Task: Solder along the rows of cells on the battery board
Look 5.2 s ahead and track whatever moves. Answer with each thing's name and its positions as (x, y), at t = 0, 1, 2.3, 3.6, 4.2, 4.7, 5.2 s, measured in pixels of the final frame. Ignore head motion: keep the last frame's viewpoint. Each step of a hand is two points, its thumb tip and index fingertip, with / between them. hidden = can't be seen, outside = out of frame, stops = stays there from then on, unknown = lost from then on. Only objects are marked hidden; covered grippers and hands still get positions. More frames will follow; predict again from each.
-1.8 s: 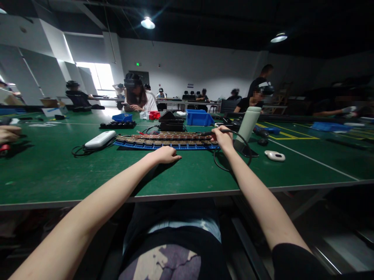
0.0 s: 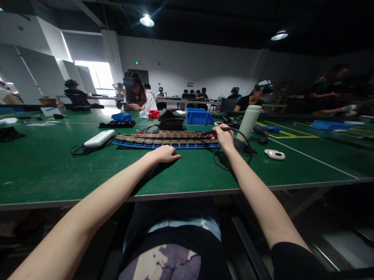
right hand: (213, 128)/(215, 131) (213, 128)/(215, 131) (213, 128)/(215, 131) (213, 128)/(215, 131) (213, 128)/(215, 131) (214, 127)/(216, 130) (220, 125)/(221, 128)

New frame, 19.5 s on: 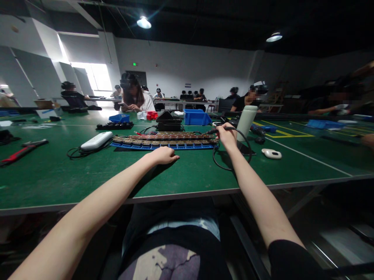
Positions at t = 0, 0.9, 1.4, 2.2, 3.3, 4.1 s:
black corded soldering iron: (216, 131) (216, 131) (217, 131) (223, 128) (221, 130) (221, 130)
right hand: (217, 127)/(219, 130) (218, 127)/(218, 130) (217, 127)/(219, 130) (225, 123)/(224, 128) (222, 125)/(222, 130) (222, 126)/(222, 130)

